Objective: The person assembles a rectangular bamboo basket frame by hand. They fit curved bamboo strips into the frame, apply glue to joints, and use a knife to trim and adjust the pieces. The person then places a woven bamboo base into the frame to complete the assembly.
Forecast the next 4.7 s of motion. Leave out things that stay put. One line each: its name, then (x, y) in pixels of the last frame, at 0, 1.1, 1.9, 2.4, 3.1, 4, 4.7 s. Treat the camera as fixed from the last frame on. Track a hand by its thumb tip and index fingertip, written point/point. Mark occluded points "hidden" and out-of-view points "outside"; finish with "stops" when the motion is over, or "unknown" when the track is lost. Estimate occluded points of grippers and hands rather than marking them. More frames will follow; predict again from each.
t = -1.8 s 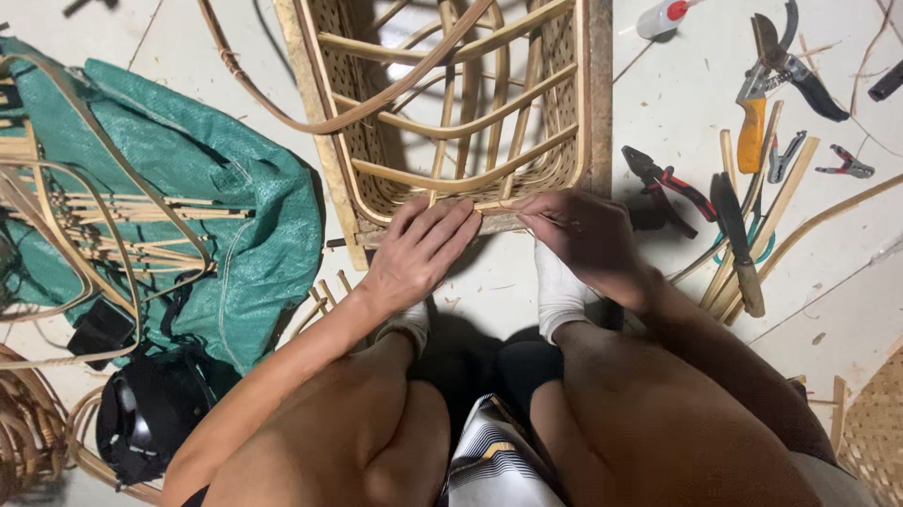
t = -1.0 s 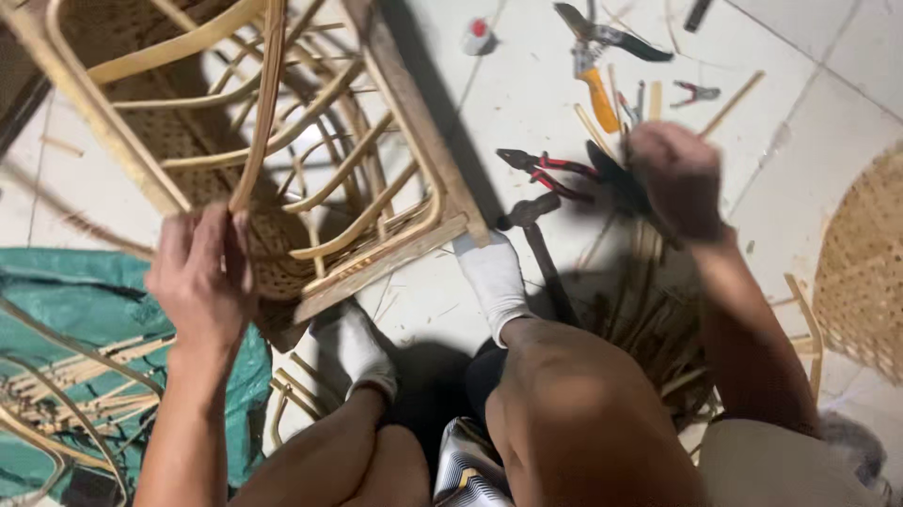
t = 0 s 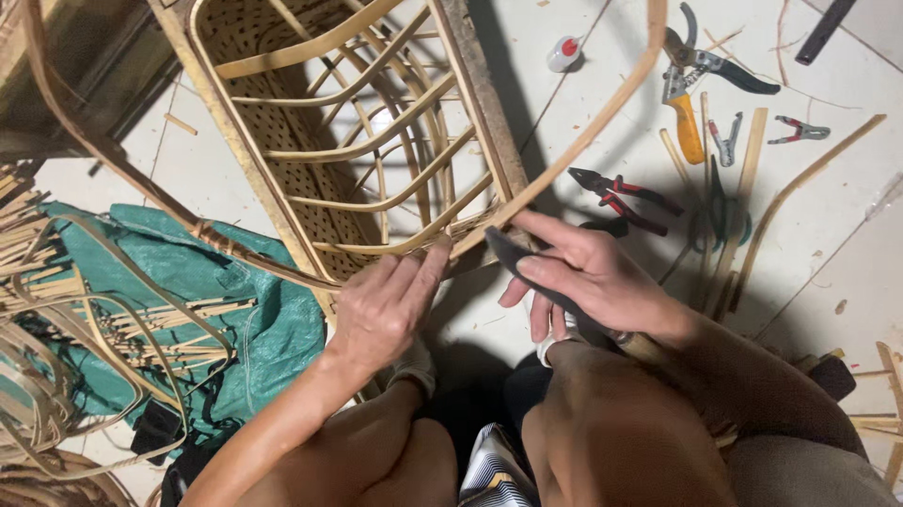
long curved bamboo strip: (564, 162) (553, 226) (546, 240) (518, 190) (519, 158) (551, 217) (500, 183)
dark-bladed knife with wooden handle: (586, 313) (545, 339) (569, 334) (720, 243) (755, 202) (755, 202) (753, 209)
left hand: (422, 275)/(440, 233) (428, 330)/(442, 273) (403, 347)/(426, 297) (409, 267)/(421, 237) (414, 177)/(426, 163) (470, 289)/(464, 232) (423, 273)/(423, 255)
right hand: (526, 269)/(500, 221) (510, 313)/(474, 279) (534, 297)/(498, 265) (697, 237)/(703, 218) (736, 212)/(735, 183) (559, 200)/(545, 206) (684, 242)/(688, 229)

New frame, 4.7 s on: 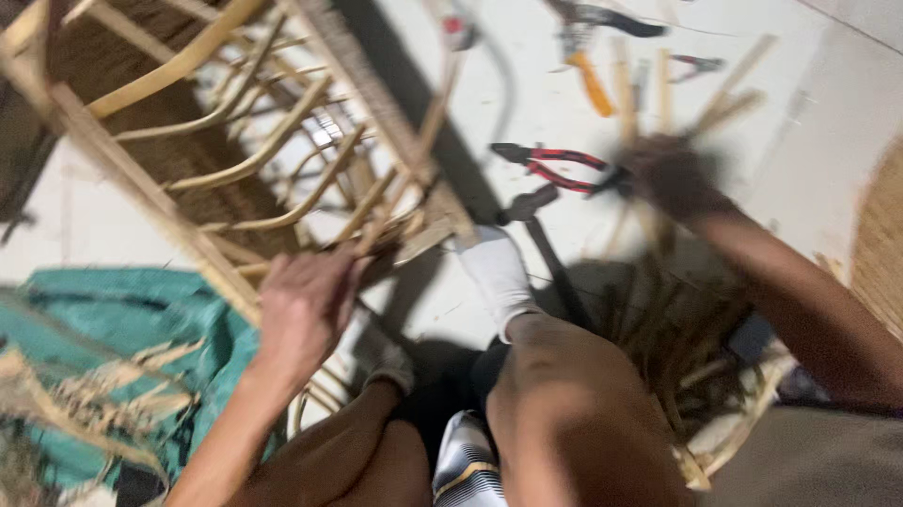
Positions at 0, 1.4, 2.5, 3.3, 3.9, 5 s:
long curved bamboo strip: (416, 162) (464, 173) (497, 211) (408, 252) (376, 141) (395, 83)
dark-bladed knife with wooden handle: (677, 146) (480, 310) (533, 300) (659, 159) stops
left hand: (356, 268)/(352, 249) (363, 298)/(364, 255) (347, 338)/(359, 306) (352, 303)/(368, 264) (286, 217)/(295, 166) (435, 283)/(418, 253)
right hand: (623, 192)/(624, 178) (447, 293)/(410, 252) (512, 271)/(479, 242) (448, 225)/(435, 208) (436, 249)/(425, 237) (447, 230)/(448, 224)

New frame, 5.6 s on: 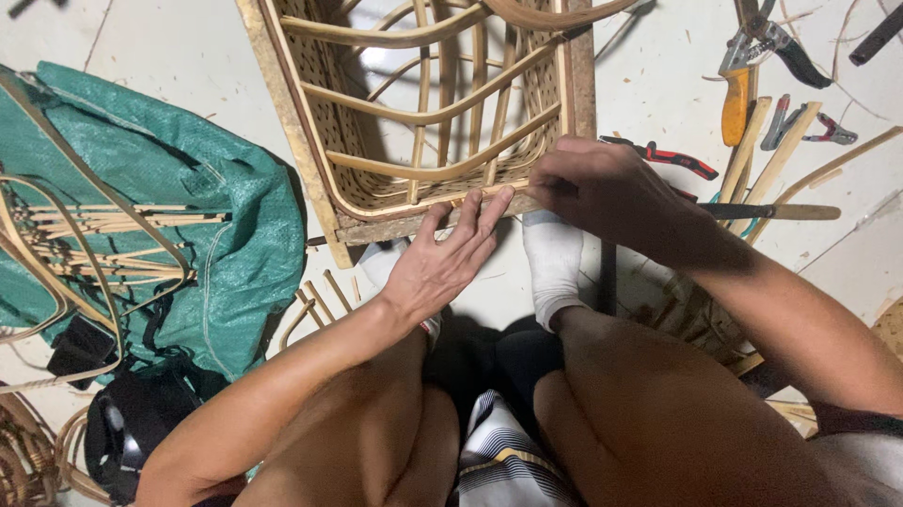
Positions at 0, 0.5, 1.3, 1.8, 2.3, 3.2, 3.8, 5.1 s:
long curved bamboo strip: (543, 21) (527, 32) (476, 26) (462, 37) (484, 41) (499, 40) (515, 44) (534, 40)
small glue bottle with red nozzle: outside outside outside outside outside outside (680, 120) (572, 192)
left hand: (472, 244)/(485, 211) (474, 246)/(474, 215) (455, 244)/(441, 234) (463, 251)/(450, 234) (439, 257)/(448, 233) (463, 260)/(462, 233) (476, 251)/(463, 244) (459, 263)/(485, 225)
right hand: (539, 194)/(548, 190) (556, 199)/(565, 192) (530, 197)/(525, 173) (525, 191)/(522, 177) (521, 203)/(524, 188) (591, 137)/(601, 134) (657, 131)/(670, 122) (594, 226)/(582, 175)

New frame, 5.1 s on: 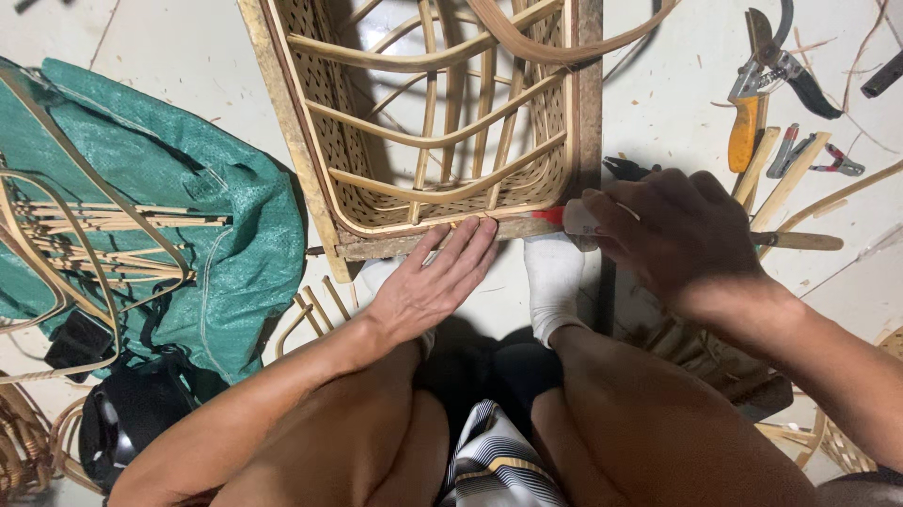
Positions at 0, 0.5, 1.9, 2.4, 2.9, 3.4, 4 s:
long curved bamboo strip: (550, 55) (545, 54) (518, 60) (528, 54) (543, 56) (534, 57) (492, 53)
small glue bottle with red nozzle: (581, 217) (575, 216) (654, 91) stops
left hand: (463, 275)/(491, 238) (465, 270)/(468, 245) (473, 270)/(466, 249) (478, 255)/(489, 220) (468, 256)/(496, 211) (479, 253)/(513, 212) (457, 249)/(500, 215)
right hand: (601, 249)/(592, 199) (601, 249)/(586, 201) (637, 127)/(683, 85) (526, 223)/(524, 209) (532, 228)/(536, 215) (561, 226)/(552, 220) (709, 152)/(730, 114)

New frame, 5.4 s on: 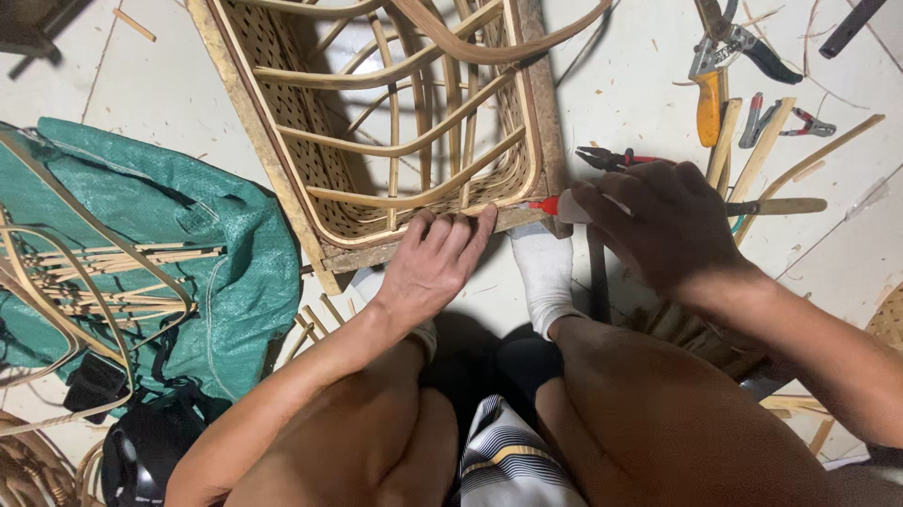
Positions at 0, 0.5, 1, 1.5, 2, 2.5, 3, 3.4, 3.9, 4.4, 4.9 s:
long curved bamboo strip: (487, 55) (484, 55) (504, 51) (498, 50) (482, 54) (467, 59) (458, 72) (461, 67) (507, 50) (490, 40) (470, 45)
small glue bottle with red nozzle: (576, 206) (621, 187) (559, 198) (549, 199) (582, 186) (664, 94) (604, 64) (615, 59) stops
left hand: (461, 243)/(490, 206) (461, 245)/(491, 205) (484, 263)/(481, 212) (485, 269)/(476, 218) (489, 254)/(487, 204) (450, 245)/(485, 207) (439, 256)/(480, 217) (447, 257)/(484, 214) (469, 248)/(502, 202) (466, 235)/(495, 199) (451, 240)/(482, 202)
right hand: (595, 232)/(579, 192) (623, 215)/(633, 177) (574, 225)/(564, 185) (564, 226)/(554, 190) (591, 211)/(582, 175) (642, 127)/(647, 100) (588, 81)/(622, 38) (524, 229)/(522, 209) (533, 198)/(528, 192) (516, 194)/(525, 183) (507, 193)/(512, 186)

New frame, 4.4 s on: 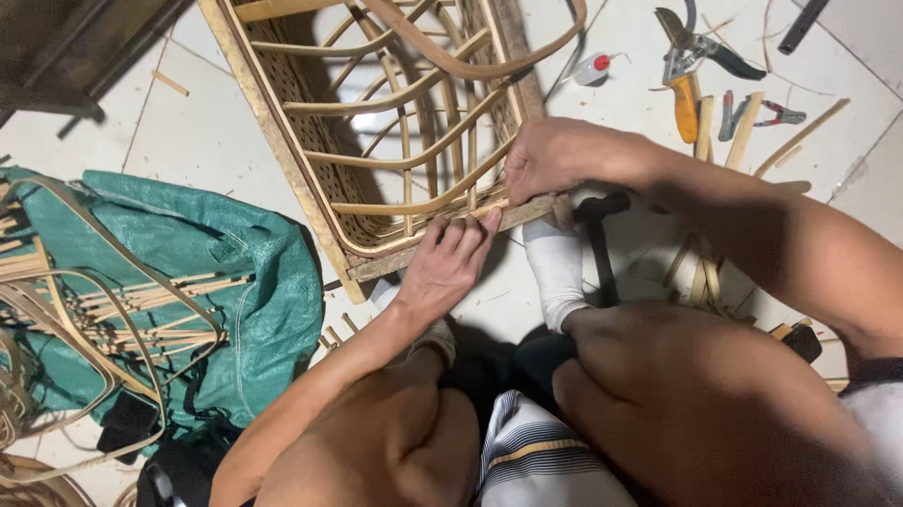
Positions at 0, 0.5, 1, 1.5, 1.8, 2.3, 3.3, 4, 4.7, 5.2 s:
long curved bamboo strip: (477, 70) (460, 76) (418, 95) (412, 89) (442, 78) (474, 78) (454, 77) (452, 74) (436, 89) (436, 81)
dark-bladed knife with wooden handle: (783, 189) (783, 189) (783, 189) (721, 212) (741, 224) (586, 277) (556, 269) (596, 267) (550, 265) (553, 260)
left hand: (472, 247)/(495, 209) (458, 252)/(484, 213) (430, 273)/(454, 237) (413, 276)/(429, 247) (433, 255)/(435, 225) (452, 260)/(483, 217) (444, 264)/(480, 216) (437, 255)/(476, 211) (431, 263)/(460, 225) (427, 257)/(459, 219)
right hand: (514, 204)/(522, 195) (506, 203)/(510, 198) (699, 216)/(708, 206) (675, 217)/(680, 210) (724, 221)/(720, 206) (561, 286)/(566, 246) (516, 262)/(519, 221) (559, 250)/(565, 218) (514, 272)/(512, 236) (532, 269)/(530, 233)

